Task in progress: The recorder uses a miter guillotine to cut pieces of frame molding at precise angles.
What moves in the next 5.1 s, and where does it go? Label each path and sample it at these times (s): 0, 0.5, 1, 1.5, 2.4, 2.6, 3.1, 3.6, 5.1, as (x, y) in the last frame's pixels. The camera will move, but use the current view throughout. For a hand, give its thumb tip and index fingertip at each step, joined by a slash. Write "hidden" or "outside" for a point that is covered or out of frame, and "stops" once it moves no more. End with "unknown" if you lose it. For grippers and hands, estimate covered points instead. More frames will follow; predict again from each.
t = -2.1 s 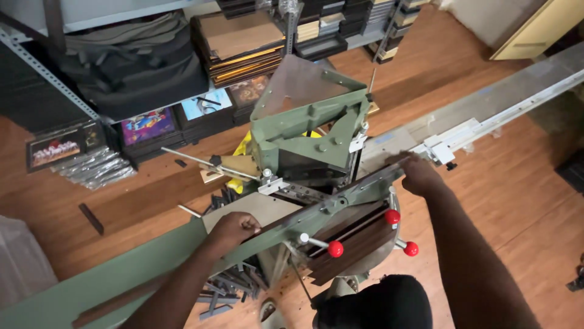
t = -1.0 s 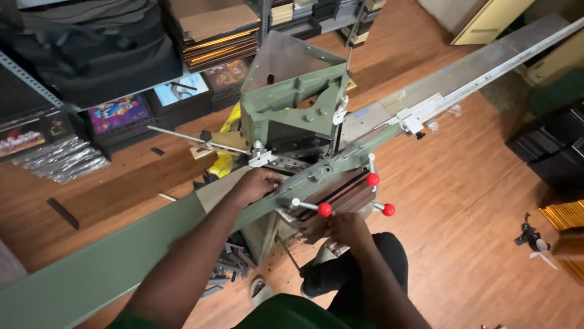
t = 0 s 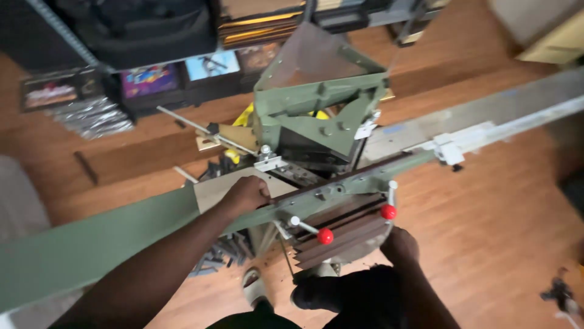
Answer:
long dark brown molding strip: (321, 186) (326, 187) (326, 187) (326, 188) (318, 189) (315, 189) (275, 195) (274, 194) (282, 192)
short dark brown molding piece: hidden hidden hidden hidden hidden hidden (374, 160) (370, 159) (396, 254)
adjustment lever with red knob: (394, 239) (400, 233) (401, 229) (402, 227) (401, 215) (402, 223) (398, 235) stops
left hand: (270, 202)/(266, 200) (264, 205)/(265, 206) (264, 206)/(264, 206) (265, 205)/(264, 205) (258, 206)/(257, 204) (266, 208)/(258, 204) (242, 205)/(249, 199) (236, 207)/(249, 201) (263, 194)/(264, 194)
right hand: (380, 239)/(387, 231) (386, 230)/(392, 230) (387, 226)/(393, 226) (386, 224)/(391, 224) (384, 219)/(390, 216) (387, 221)/(391, 221) (416, 194)/(416, 187) (400, 157)/(388, 152) (376, 271)/(369, 259)

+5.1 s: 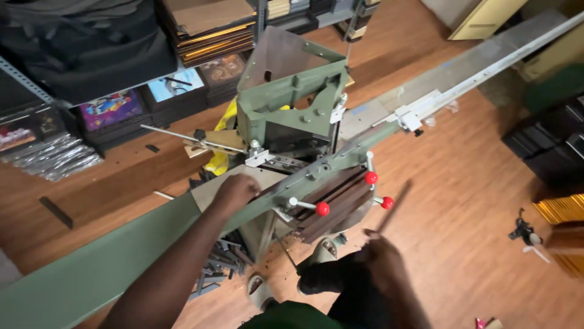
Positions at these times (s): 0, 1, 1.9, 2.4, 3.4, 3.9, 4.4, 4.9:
long dark brown molding strip: (274, 187) (318, 156) (360, 121) (370, 126) (369, 129) (368, 131) (366, 125) (371, 109)
short dark brown molding piece: (387, 219) (331, 216) (368, 170) stops
adjustment lever with red knob: (386, 202) (386, 202) (390, 182) (387, 179) (382, 189) (381, 176) (382, 178) (380, 198)
green triangular guillotine cutter head: (292, 102) (292, 102) (283, 82) (273, 92) (274, 97) (267, 103) (269, 98) (286, 74)
left hand: (256, 192)/(257, 193) (290, 177)/(291, 173) (360, 116)/(366, 116) (366, 129)/(376, 123) (367, 130)/(372, 124) (363, 135)/(370, 127) (362, 128)/(368, 125) (409, 89)/(405, 88)
right hand: (373, 241)/(364, 232) (334, 216)/(334, 223) (377, 190)/(381, 175) (375, 179)/(376, 179) (370, 184)/(374, 189) (368, 176)/(370, 175) (369, 177)/(372, 178) (368, 195)/(374, 194)

